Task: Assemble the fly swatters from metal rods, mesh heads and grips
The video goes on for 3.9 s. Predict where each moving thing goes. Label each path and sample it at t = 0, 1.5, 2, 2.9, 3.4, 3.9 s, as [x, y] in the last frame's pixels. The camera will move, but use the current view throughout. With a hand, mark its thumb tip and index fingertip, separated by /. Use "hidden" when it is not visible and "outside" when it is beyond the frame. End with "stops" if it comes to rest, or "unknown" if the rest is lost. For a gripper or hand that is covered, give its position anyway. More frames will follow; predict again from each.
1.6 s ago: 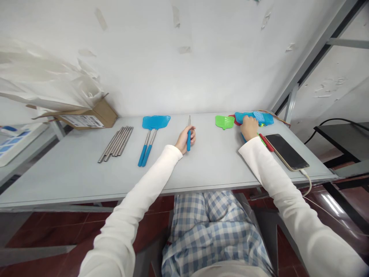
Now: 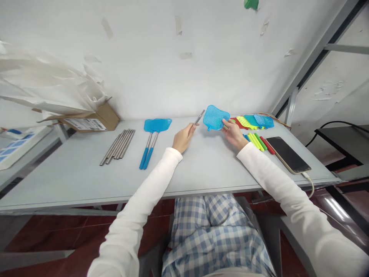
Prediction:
metal rod: [198, 120] [197, 130] [200, 135] [188, 133] [167, 136] [166, 137]
blue mesh swatter head: [216, 118] [219, 115] [223, 125] [202, 116] [170, 120] [168, 124]
left hand: [198, 128]/[198, 129] [196, 134]/[195, 135] [199, 138]/[197, 137] [184, 139]/[183, 133] [167, 146]/[167, 138] [165, 150]/[166, 140]
right hand: [221, 120]/[223, 120] [223, 124]/[224, 120] [223, 126]/[223, 121] [226, 120]/[225, 118] [224, 128]/[220, 129] [225, 129]/[220, 130]

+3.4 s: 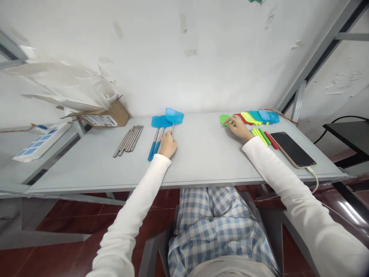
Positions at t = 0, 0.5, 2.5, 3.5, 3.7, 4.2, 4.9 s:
metal rod: [172, 131] [171, 132] [164, 134] stops
metal rod: [137, 138] [137, 138] [144, 121] [201, 127] [199, 126] stops
blue grip: hidden hidden [243, 140] [225, 131] [223, 129] stops
left hand: [172, 141]/[173, 133] [171, 144]/[171, 135] [149, 127]/[145, 126] [199, 125]/[199, 127] [197, 125]/[197, 126] stops
right hand: [228, 123]/[224, 125] [228, 124]/[224, 126] [232, 133]/[230, 130] [226, 131]/[222, 131] [224, 129]/[220, 129] [223, 128]/[221, 128] [222, 126]/[220, 126]

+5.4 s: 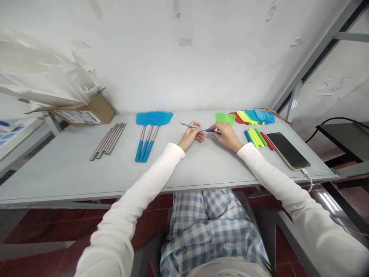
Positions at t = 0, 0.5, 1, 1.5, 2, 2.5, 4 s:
metal rod: [193, 126] [191, 122] [188, 117] [204, 123] [204, 125] [204, 125] [175, 130]
blue grip: [212, 131] [207, 138] [191, 140] [173, 138] [173, 141] [172, 140] [172, 148]
blue mesh swatter head: [265, 115] [265, 115] [262, 114] [234, 100] [228, 107] [227, 108] [177, 108]
left hand: [204, 126]/[200, 127] [199, 121]/[197, 129] [192, 120]/[192, 128] [201, 127]/[200, 126] [200, 130]/[200, 129] [200, 130]/[201, 128] [175, 141]/[173, 132]
right hand: [210, 132]/[210, 131] [246, 113]/[248, 111] [262, 116]/[264, 116] [246, 98]/[242, 107] [221, 117]/[225, 113] [219, 119]/[223, 112] [213, 127]/[213, 126]

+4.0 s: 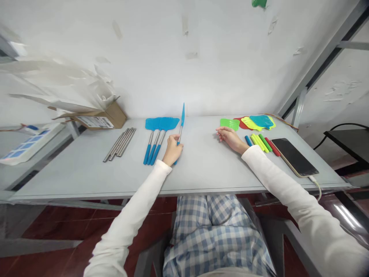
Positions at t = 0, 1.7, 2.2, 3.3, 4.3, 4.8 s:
metal rod: [180, 135] [164, 134] [170, 135] stops
blue grip: [177, 152] hidden hidden [162, 152] stops
blue mesh swatter head: [183, 115] [166, 122] [177, 122] stops
metal rod: [128, 142] [128, 142] [128, 142] [134, 140] [199, 135] [196, 134]
blue grip: [248, 141] [248, 141] [248, 141] hidden [224, 139] [222, 135]
left hand: [180, 145]/[179, 137] [166, 145]/[168, 140] [168, 146]/[170, 140] [136, 146]/[132, 146] [206, 135]/[205, 135] [204, 134]/[202, 133]
right hand: [217, 132]/[217, 131] [217, 134]/[216, 133] [217, 135]/[215, 134] [239, 137]/[240, 134] [228, 140]/[222, 136] [224, 136]/[221, 135]

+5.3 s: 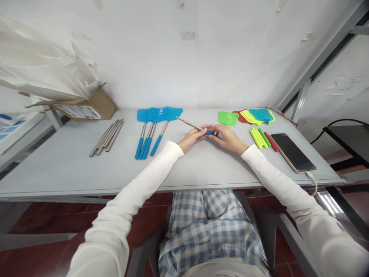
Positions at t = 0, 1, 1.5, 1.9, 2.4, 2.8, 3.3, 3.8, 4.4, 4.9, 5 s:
metal rod: [191, 125] [195, 110] [207, 120] [205, 122] [204, 123] [204, 123] [203, 124] [202, 124] [197, 117] [187, 125] [187, 125]
blue grip: [212, 133] [189, 140] [174, 139] [173, 141] [173, 142] [172, 141] [171, 141] [169, 141] [179, 142] [186, 142] [186, 143]
blue mesh swatter head: [261, 115] [261, 112] [245, 109] [227, 105] [228, 106] [227, 107] [226, 107] [224, 109] [211, 97] [187, 111] [187, 112]
left hand: [208, 129]/[213, 127] [197, 118]/[203, 118] [199, 129]/[203, 123] [200, 129]/[201, 128] [199, 129]/[200, 127] [199, 129]/[199, 128] [198, 129]/[198, 128] [197, 128]/[198, 126] [192, 125]/[194, 121] [189, 133]/[189, 125] [188, 136]/[187, 127]
right hand: [210, 136]/[209, 134] [263, 113]/[260, 115] unknown

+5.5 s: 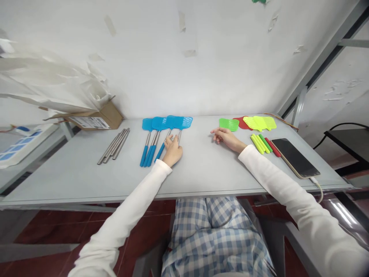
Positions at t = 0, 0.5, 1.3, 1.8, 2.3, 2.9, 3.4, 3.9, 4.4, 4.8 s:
blue mesh swatter head: [161, 123] [161, 123] [156, 122] stops
metal rod: [168, 135] [168, 135] [161, 134] stops
blue mesh swatter head: [175, 122] [174, 122] [165, 121] stops
metal rod: [180, 135] [179, 135] [168, 133] stops
blue grip: [181, 154] [171, 159] [163, 156] [162, 151] stops
blue mesh swatter head: [184, 122] [184, 122] [172, 121] stops
metal rod: [122, 144] [122, 144] [122, 144] [122, 144] [126, 140] [191, 136] [200, 133] [197, 132] [197, 131] [194, 128]
neon yellow grip: [257, 144] [257, 144] [257, 144] [257, 144] [257, 144] [250, 146] [233, 139] [222, 134] [215, 139] [214, 143]
left hand: [179, 148]/[178, 136] [180, 144]/[182, 138] [170, 141]/[171, 136] [157, 138]/[160, 131] [131, 151]/[128, 150] [195, 133]/[194, 135] [205, 133]/[202, 133] [202, 132]/[200, 132] [211, 134]/[207, 133] [208, 128]/[206, 135]
right hand: [213, 132]/[211, 134] [213, 132]/[211, 134] [212, 133]/[211, 135] [214, 133]/[211, 135] [223, 132]/[222, 135] [242, 140]/[242, 138] [235, 140]/[231, 139] [222, 136]/[218, 135] [213, 139]/[213, 139] [225, 124]/[223, 126]

